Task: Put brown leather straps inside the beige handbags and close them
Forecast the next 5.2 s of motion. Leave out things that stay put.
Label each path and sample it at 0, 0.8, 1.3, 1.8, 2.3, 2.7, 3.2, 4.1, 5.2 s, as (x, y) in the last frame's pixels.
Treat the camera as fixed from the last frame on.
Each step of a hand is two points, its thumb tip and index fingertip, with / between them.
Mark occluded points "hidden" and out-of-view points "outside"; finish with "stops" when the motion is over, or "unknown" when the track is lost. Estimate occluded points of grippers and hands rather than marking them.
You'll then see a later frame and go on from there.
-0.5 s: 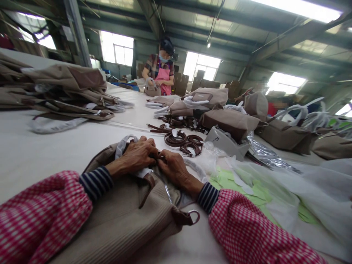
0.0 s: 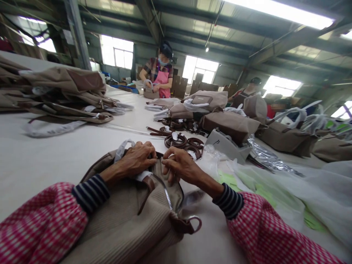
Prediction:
beige handbag: (132, 209) (130, 215) (132, 202) (134, 194) (130, 203) (129, 208) (132, 199) (135, 198) (133, 211)
coiled brown leather strap: (175, 141) (175, 141) (175, 141) (174, 141) (192, 165) (194, 180) (194, 180) (194, 180) (205, 200)
coiled brown leather strap: (193, 147) (193, 147) (193, 147) (193, 147) (193, 147) (193, 147) (187, 146) (179, 147) (187, 146)
left hand: (155, 159)/(153, 161) (156, 154)/(155, 159) (156, 159)/(153, 164) (157, 159)/(153, 163) (156, 158)/(153, 162) (157, 159)/(153, 163) (156, 159)/(152, 163) (155, 158)/(153, 162) (151, 152)/(150, 157)
right hand: (162, 163)/(164, 161) (159, 177)/(166, 178) (181, 141)/(187, 144) (175, 149)/(173, 151) (204, 181)/(201, 188) (208, 169)/(216, 172) (180, 142)/(179, 142) (163, 141)/(160, 140) (160, 163)/(161, 164)

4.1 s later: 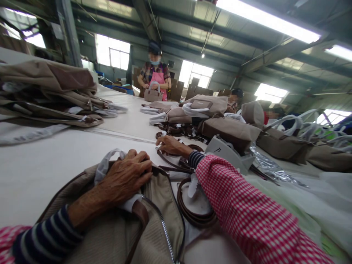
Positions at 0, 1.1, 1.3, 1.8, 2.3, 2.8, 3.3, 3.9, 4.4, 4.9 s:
beige handbag: (124, 227) (121, 248) (120, 247) (121, 246) (124, 246) (123, 248) (121, 250) (121, 246) (114, 250) (114, 248)
coiled brown leather strap: (196, 202) (212, 226) (212, 230) (211, 232) (208, 234) (207, 226) (207, 221) (208, 224) (210, 221) (210, 223)
coiled brown leather strap: (179, 156) (193, 164) stops
left hand: (151, 172)/(148, 176) (146, 165)/(145, 171) (147, 166)/(146, 171) (149, 166)/(148, 171) (149, 167)/(148, 175) (143, 173)/(147, 174) (143, 170)/(143, 172) (144, 172)/(144, 175) (150, 177)/(148, 181) (152, 176)/(149, 177)
right hand: (160, 149)/(156, 148) (156, 178)/(158, 178) (159, 178)/(161, 179) (156, 177)/(158, 178) (151, 178)/(149, 172) (150, 177)/(146, 174) (149, 179)/(150, 180) (151, 181)/(152, 181) (164, 185)/(162, 181) (172, 192)/(173, 194)

